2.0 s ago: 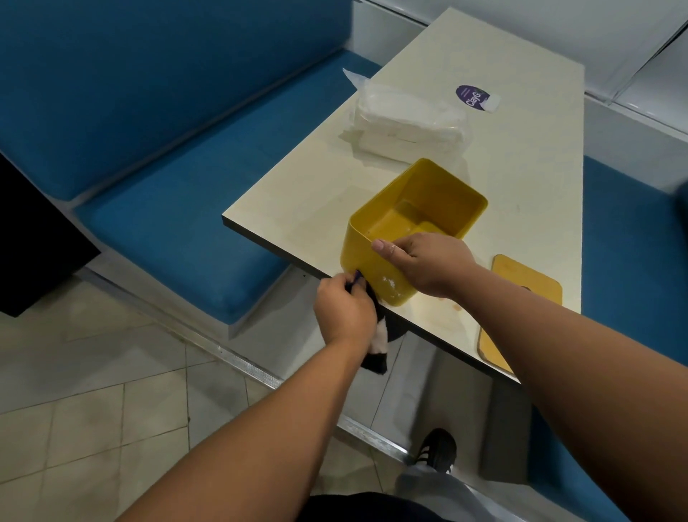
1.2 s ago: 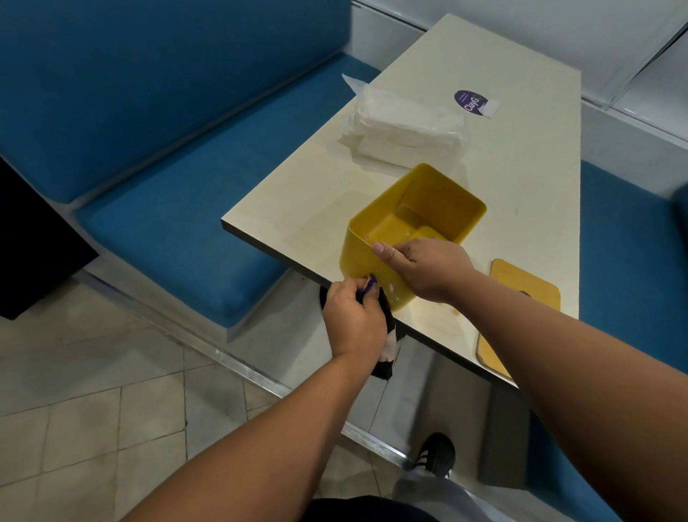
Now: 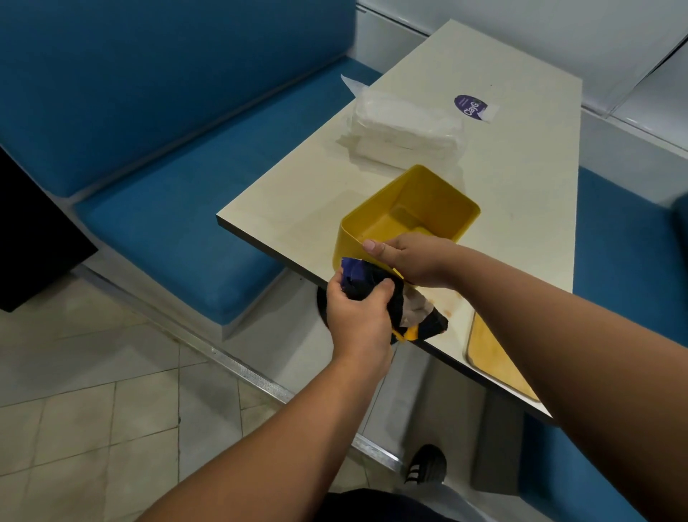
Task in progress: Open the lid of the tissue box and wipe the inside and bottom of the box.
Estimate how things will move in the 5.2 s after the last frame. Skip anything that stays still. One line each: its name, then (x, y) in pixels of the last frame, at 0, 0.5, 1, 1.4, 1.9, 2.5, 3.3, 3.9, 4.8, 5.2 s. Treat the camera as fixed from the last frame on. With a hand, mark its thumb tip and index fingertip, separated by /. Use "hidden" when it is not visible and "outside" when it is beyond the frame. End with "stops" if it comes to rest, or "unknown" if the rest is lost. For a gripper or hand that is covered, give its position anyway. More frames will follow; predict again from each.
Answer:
yellow plastic tissue box: (403, 231) (405, 231) (405, 233) (406, 233) (407, 232) (408, 232) (403, 232) (404, 234) (409, 254) (411, 252)
dark multicolored cloth: (396, 303) (390, 305) (355, 303) (367, 308) (354, 271) (351, 252) (364, 304) (325, 227) (405, 336) (380, 335)
left hand: (389, 279)/(355, 262) (373, 283)/(348, 265) (344, 286)/(320, 265) (357, 290)/(335, 268) (345, 256)/(323, 237) (343, 239)/(318, 222) (357, 288)/(342, 264) (333, 195)/(339, 181) (416, 304)/(425, 288) (391, 307)/(402, 287)
right hand: (362, 238)/(373, 258) (362, 240)/(371, 250) (363, 240)/(370, 246) (363, 240)/(369, 247) (363, 240)/(369, 251) (362, 241)/(377, 267) (364, 242)/(372, 254) (450, 240)/(465, 240) (452, 216)/(432, 205) (437, 196)/(441, 183)

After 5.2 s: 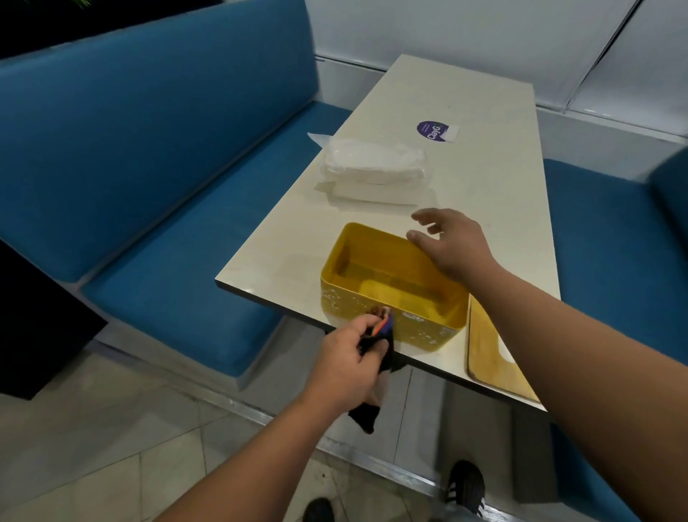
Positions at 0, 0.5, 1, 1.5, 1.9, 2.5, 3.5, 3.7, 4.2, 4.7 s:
dark multicolored cloth: (380, 368) (313, 342) (325, 319) (333, 313) (336, 334) (333, 316) (350, 340) (338, 332) (337, 327) (324, 321)
left hand: (385, 340)/(391, 320) (300, 303)/(304, 308) (315, 290)/(310, 287) (314, 284)/(314, 283) (317, 307)/(315, 306) (313, 289)/(312, 284) (333, 313)/(329, 313) (316, 304)/(314, 303) (315, 297)/(309, 298) (313, 296)/(309, 297)
right hand: (409, 230)/(411, 217) (352, 287)/(356, 289) (350, 285)/(355, 283) stops

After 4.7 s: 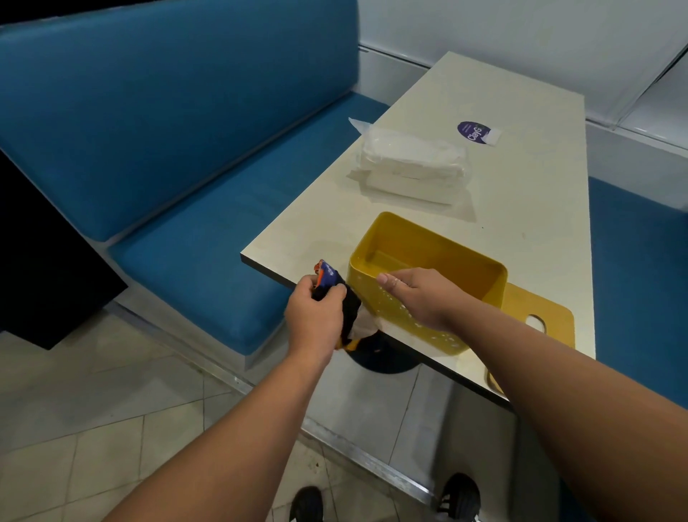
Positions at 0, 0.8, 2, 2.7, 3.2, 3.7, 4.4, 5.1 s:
dark multicolored cloth: (347, 308) (345, 291) (344, 308) (366, 305) (388, 307) (381, 307) (392, 313) (379, 322)
left hand: (339, 282)/(335, 281) (357, 280)/(347, 272) (352, 297)/(349, 294) (376, 288)/(374, 289) (399, 294)/(396, 292) (392, 292)/(389, 290) (404, 301)/(399, 299) (392, 306)/(388, 311)
right hand: (378, 274)/(378, 275) (378, 273)/(377, 274) (396, 275)/(393, 281) (404, 283)/(398, 284) (404, 284)/(396, 293) (402, 287)/(396, 290) (402, 286)/(396, 291) (402, 285)/(398, 284)

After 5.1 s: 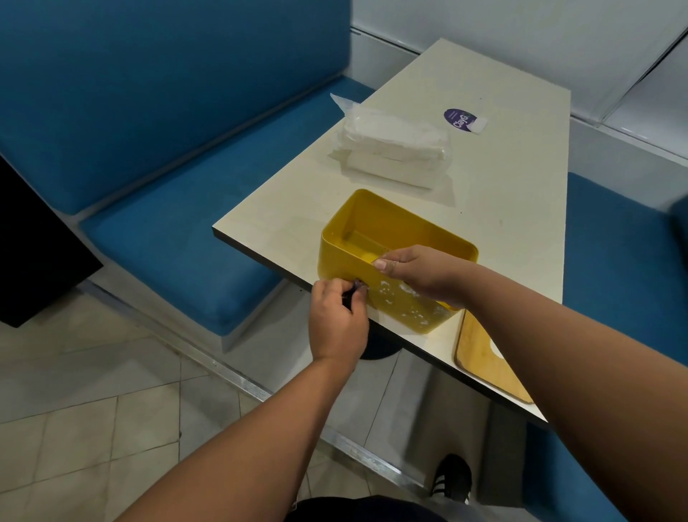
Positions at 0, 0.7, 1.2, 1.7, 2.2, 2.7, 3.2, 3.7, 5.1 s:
dark multicolored cloth: (349, 298) (357, 309) (339, 297) (342, 291) (343, 273) (335, 287) (348, 289) (363, 287) (372, 307)
left hand: (363, 282)/(358, 287) (361, 295)/(363, 299) (341, 282)/(343, 286) (345, 277)/(347, 281) (349, 256)/(348, 258) (341, 270)/(341, 272) (357, 272)/(357, 270) (372, 273)/(370, 272) (380, 289)/(381, 295)
right hand: (373, 261)/(371, 261) (374, 262)/(371, 260) (374, 261)/(371, 260) (374, 261)/(370, 260) (373, 260)/(370, 259) (417, 243)/(413, 235) (401, 273)/(416, 238) (398, 272)/(407, 254) (399, 273)/(407, 261)

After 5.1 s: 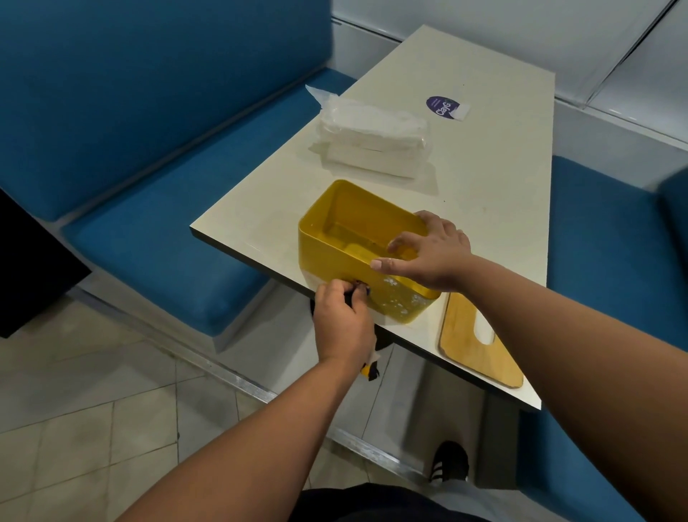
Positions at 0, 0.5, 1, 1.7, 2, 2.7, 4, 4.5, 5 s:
dark multicolored cloth: (353, 300) (366, 309) (331, 315) (396, 359) (398, 359) (407, 367) (388, 302) (360, 292) (369, 295)
left hand: (360, 282)/(361, 288) (375, 292)/(377, 302) (315, 268)/(318, 273) (390, 312)/(392, 312) (393, 311)/(393, 312) (405, 317)/(406, 323) (395, 291)/(396, 288) (365, 282)/(367, 278) (374, 283)/(374, 279)

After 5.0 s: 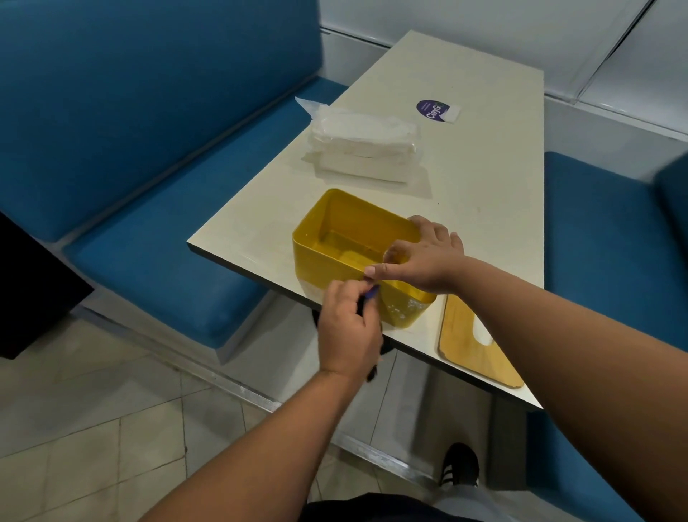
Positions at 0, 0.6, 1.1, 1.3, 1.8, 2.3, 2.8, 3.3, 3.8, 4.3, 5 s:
dark multicolored cloth: (365, 301) (376, 312) (376, 315) (376, 317) (385, 317) (387, 326) (415, 362) (438, 355) (437, 352) (420, 355) (421, 323)
left hand: (369, 290)/(370, 286) (381, 304)/(382, 299) (383, 309)/(382, 308) (383, 311)/(382, 310) (389, 312)/(389, 310) (392, 318)/(392, 315) (391, 319)/(394, 321) (394, 315)/(399, 317) (395, 310)/(399, 312) (387, 311)/(391, 311) (417, 320)/(414, 314)

